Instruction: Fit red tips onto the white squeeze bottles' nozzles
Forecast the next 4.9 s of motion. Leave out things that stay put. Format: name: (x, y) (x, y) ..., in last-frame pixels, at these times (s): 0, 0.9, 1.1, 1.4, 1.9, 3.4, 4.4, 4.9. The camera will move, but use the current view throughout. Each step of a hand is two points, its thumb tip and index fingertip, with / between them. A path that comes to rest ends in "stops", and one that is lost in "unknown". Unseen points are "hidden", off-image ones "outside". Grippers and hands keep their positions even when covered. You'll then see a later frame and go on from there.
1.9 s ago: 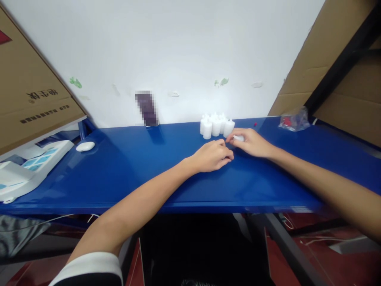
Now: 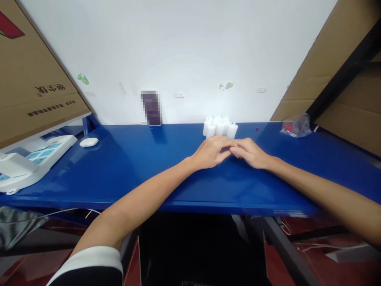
white nozzle cap: hidden (238, 146) (237, 148) hidden hidden hidden (184, 132) (183, 132)
left hand: (233, 150)/(237, 151) (189, 124)/(192, 120) (215, 133)/(220, 132) (230, 147)/(238, 149) (230, 148)/(237, 151) (233, 153)/(237, 153) (182, 124)/(180, 123) (219, 143)/(219, 143)
right hand: (229, 148)/(234, 155) (232, 138)/(233, 148) (232, 138)/(234, 152) (230, 149)/(231, 154) (227, 151)/(226, 153) (231, 150)/(237, 158) (228, 146)/(226, 146) (226, 157)/(226, 154)

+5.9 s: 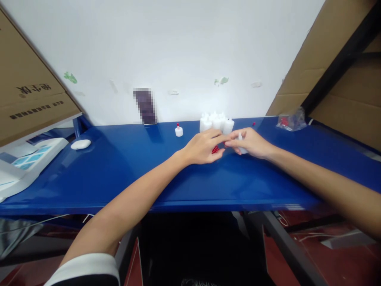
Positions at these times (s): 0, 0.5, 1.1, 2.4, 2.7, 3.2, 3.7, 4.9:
white nozzle cap: (241, 141) (241, 142) (242, 139) hidden (236, 145) hidden hidden (186, 112)
small red tip: hidden hidden (223, 142) hidden hidden hidden hidden (181, 109)
left hand: (222, 148)/(230, 142) (228, 150)/(231, 147) (230, 145)/(234, 144) (227, 145)/(231, 144) (228, 145)/(232, 145) (226, 145)/(231, 145) (227, 147)/(230, 147) (181, 109)/(182, 108)
right hand: (221, 145)/(224, 146) (224, 148)/(227, 148) (225, 145)/(229, 136) (224, 145)/(226, 143) (224, 144)/(227, 142) (223, 145)/(224, 144) (224, 144)/(224, 145) (224, 139)/(231, 140)

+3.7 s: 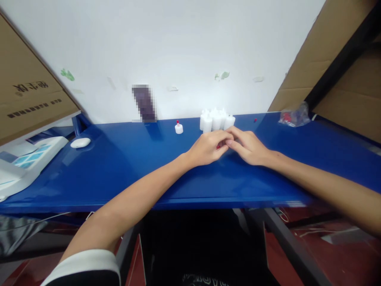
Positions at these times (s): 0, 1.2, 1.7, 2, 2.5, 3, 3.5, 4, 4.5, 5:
white nozzle cap: hidden (186, 109) (177, 119) (179, 123) stops
white nozzle cap: hidden hidden hidden hidden (240, 142) (243, 138) (235, 135) (232, 141) hidden hidden
small red tip: hidden (180, 106) (173, 114) (176, 117) stops
left hand: (228, 144)/(231, 144) (180, 105)/(182, 105) (172, 114)/(175, 115) (175, 116)/(178, 118) (191, 117)/(197, 114) (223, 137)/(229, 133) (231, 145)/(228, 142) (227, 140)/(228, 140) stops
right hand: (225, 141)/(225, 142) (225, 136)/(232, 137) (228, 136)/(226, 132) (230, 136)/(229, 139) (236, 136)/(234, 142) (236, 133)/(237, 138) (229, 140)/(229, 137) (221, 146)/(228, 145) (224, 144)/(225, 150) (224, 143)/(225, 143)

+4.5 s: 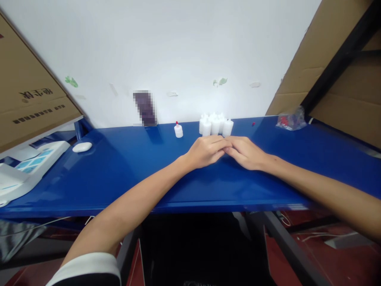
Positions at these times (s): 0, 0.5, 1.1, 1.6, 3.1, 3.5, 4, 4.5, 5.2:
white nozzle cap: hidden hidden (165, 117) (175, 121) (178, 125) stops
small red tip: (227, 144) (227, 144) hidden hidden (176, 119) stops
left hand: (226, 148)/(229, 148) (227, 147)/(228, 146) (171, 114)/(170, 116) (176, 117)/(176, 117) (225, 162)/(229, 156) (227, 161)/(226, 161) (223, 141)/(224, 141) (227, 143)/(227, 143) (224, 150)/(228, 149)
right hand: (223, 148)/(224, 153) (223, 147)/(224, 147) (228, 139)/(223, 139) (229, 137)/(220, 137) (230, 144)/(223, 144) (229, 144)/(222, 144) (233, 141)/(226, 144) (226, 149)/(215, 146) (222, 148)/(221, 150)

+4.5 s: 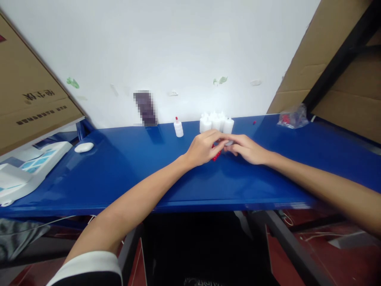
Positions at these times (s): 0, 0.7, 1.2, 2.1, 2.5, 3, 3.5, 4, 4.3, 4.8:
white nozzle cap: (229, 143) (225, 137) (222, 132) (174, 119) (175, 120) stops
small red tip: hidden hidden (217, 128) (176, 114) stops
white squeeze bottle: (228, 126) (228, 126) (228, 126) (229, 136) (231, 138) stops
left hand: (228, 142)/(228, 141) (224, 149)/(228, 148) (220, 132)/(220, 131) (178, 115)/(178, 115) (199, 123)/(201, 126) (217, 150)/(221, 150) (216, 150)/(222, 144) (217, 151)/(223, 149) (217, 149)/(222, 147) (213, 148)/(218, 145)
right hand: (227, 147)/(216, 145) (222, 146)/(222, 148) (226, 136)/(221, 132) (230, 129)/(231, 129) (230, 130)/(234, 133) (230, 130)/(233, 137) stops

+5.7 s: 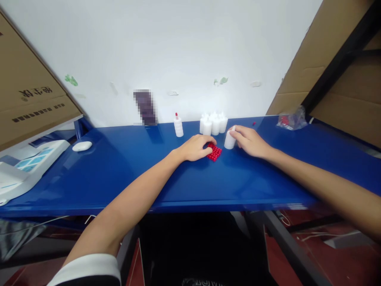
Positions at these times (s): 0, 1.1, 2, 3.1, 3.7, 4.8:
small red tip: hidden hidden hidden (202, 143) hidden (211, 135)
white squeeze bottle: (230, 139) (230, 139) (229, 140) hidden (220, 135) (219, 138)
left hand: (211, 149)/(217, 146) (210, 148)/(218, 142) (211, 148)/(213, 144) (198, 133)/(192, 142) (209, 137)/(200, 145) (211, 134)/(206, 141)

